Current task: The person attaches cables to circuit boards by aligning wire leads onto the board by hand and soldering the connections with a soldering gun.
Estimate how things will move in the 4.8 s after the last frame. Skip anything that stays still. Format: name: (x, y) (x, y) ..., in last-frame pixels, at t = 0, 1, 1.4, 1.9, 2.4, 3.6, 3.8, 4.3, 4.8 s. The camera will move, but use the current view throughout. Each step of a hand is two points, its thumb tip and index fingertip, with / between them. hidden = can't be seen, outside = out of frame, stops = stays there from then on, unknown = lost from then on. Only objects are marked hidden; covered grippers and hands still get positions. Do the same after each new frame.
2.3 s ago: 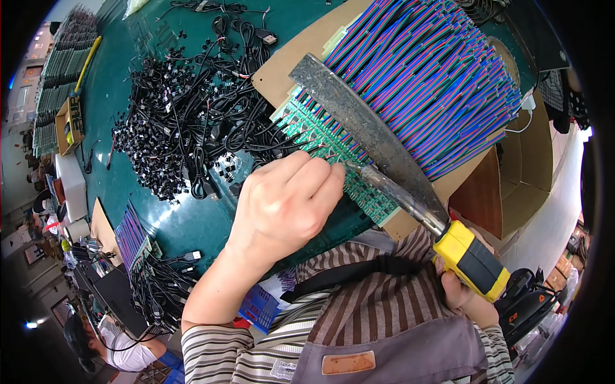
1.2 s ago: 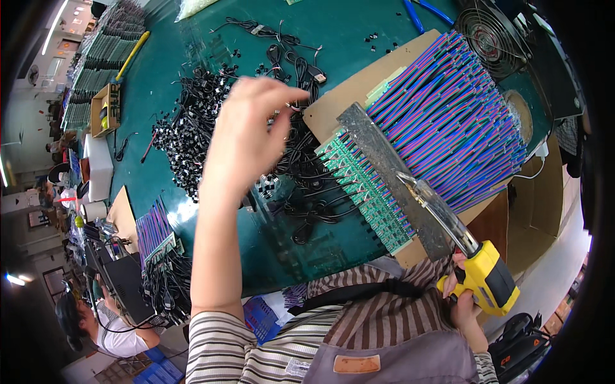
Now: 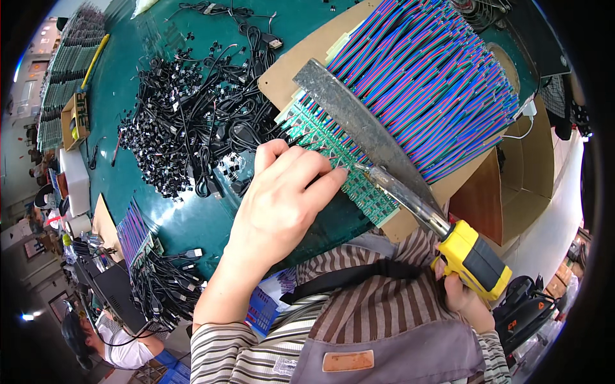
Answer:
yellow soldering gun: (455, 240) (460, 242) (455, 243) (446, 244) (449, 245) (549, 230) (539, 165) (528, 249) (451, 246)
right hand: (439, 278)/(436, 262) (437, 279)/(437, 261) (436, 284)/(436, 260) (434, 280)/(436, 255) (434, 282)/(437, 257) (525, 266)/(519, 222) (528, 196)/(525, 178) (498, 266)/(499, 227) (435, 273)/(434, 261)

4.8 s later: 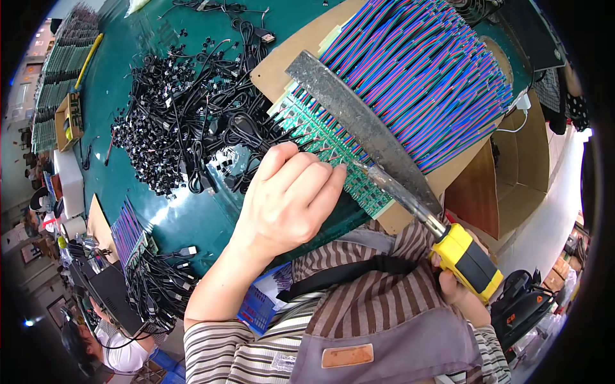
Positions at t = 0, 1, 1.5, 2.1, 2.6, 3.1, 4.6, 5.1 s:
yellow soldering gun: (450, 241) (470, 227) (476, 206) (475, 221) (456, 238) (449, 238) (451, 242) (471, 237)
black USB cable: (240, 180) (260, 180) (282, 191) (282, 191) hidden hidden hidden hidden
black USB cable: hidden hidden (189, 114) (205, 147) (250, 183) stops
left hand: (328, 188)/(339, 170) (332, 194)/(342, 172) (178, 96)/(165, 98) (196, 102)/(194, 95) (332, 188)/(344, 172) (334, 188)/(344, 171) (338, 182)/(341, 176) (339, 183)/(341, 178)
right hand: (433, 269)/(433, 256) (453, 272)/(450, 228) (473, 253)/(456, 206) (463, 264)/(450, 222) (444, 273)/(440, 256) (435, 272)/(437, 252) (437, 281)/(439, 258) (454, 278)/(447, 243)

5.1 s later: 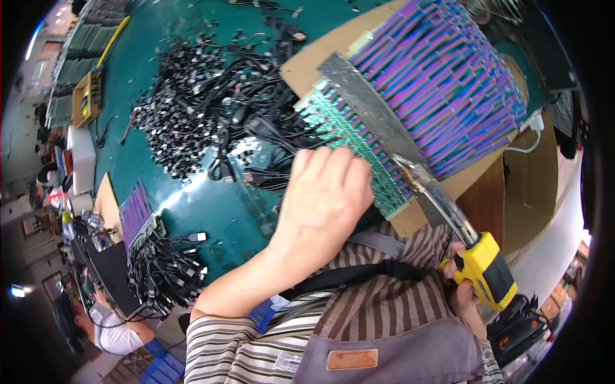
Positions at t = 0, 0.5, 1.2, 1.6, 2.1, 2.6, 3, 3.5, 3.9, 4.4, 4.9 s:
yellow soldering gun: (478, 251) (489, 235) (476, 254) (462, 254) (457, 254) (468, 256) (465, 259) (459, 259) (455, 262) (463, 265) (475, 255)
black USB cable: (271, 180) (289, 182) hidden hidden hidden hidden hidden hidden hidden hidden hidden
black USB cable: hidden (274, 121) (280, 175) (283, 194) (281, 197) (281, 197) (279, 184) (261, 186) (259, 187) (260, 187) (280, 174)
left hand: (358, 183)/(362, 177) (254, 115)/(248, 106) (357, 189)/(352, 182) (363, 184)/(358, 186) (364, 183)/(360, 187) (364, 183)/(360, 186) (358, 194)/(368, 183) (358, 197)/(362, 189) (359, 196)/(365, 188) (361, 194)/(366, 188) (349, 206)/(363, 193)
right hand: (457, 290)/(454, 255) (473, 276)/(468, 235) (463, 287)/(457, 250) (446, 287)/(444, 270) (439, 288)/(442, 270) (446, 293)/(449, 263) (446, 291)/(446, 271) (441, 292)/(443, 274) (440, 289)/(447, 269) (441, 291)/(445, 270) (460, 289)/(457, 262)

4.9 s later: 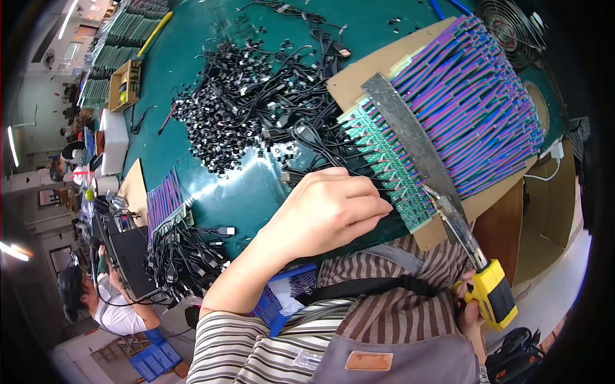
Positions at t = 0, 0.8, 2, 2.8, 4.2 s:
yellow soldering gun: (485, 275) (466, 278) (564, 191) (560, 192) (521, 288)
black USB cable: (306, 182) (289, 208) (301, 213) (341, 206) hidden
black USB cable: hidden hidden hidden (218, 52) (304, 190)
left hand: (372, 217)/(386, 205) (386, 204)/(393, 197) (386, 213)/(390, 204) (228, 51)/(210, 59) (382, 189)/(388, 182)
right hand: (468, 307)/(468, 280) (447, 304)/(455, 286) (550, 211)/(550, 199) (549, 218)/(547, 198) (500, 313)/(495, 276)

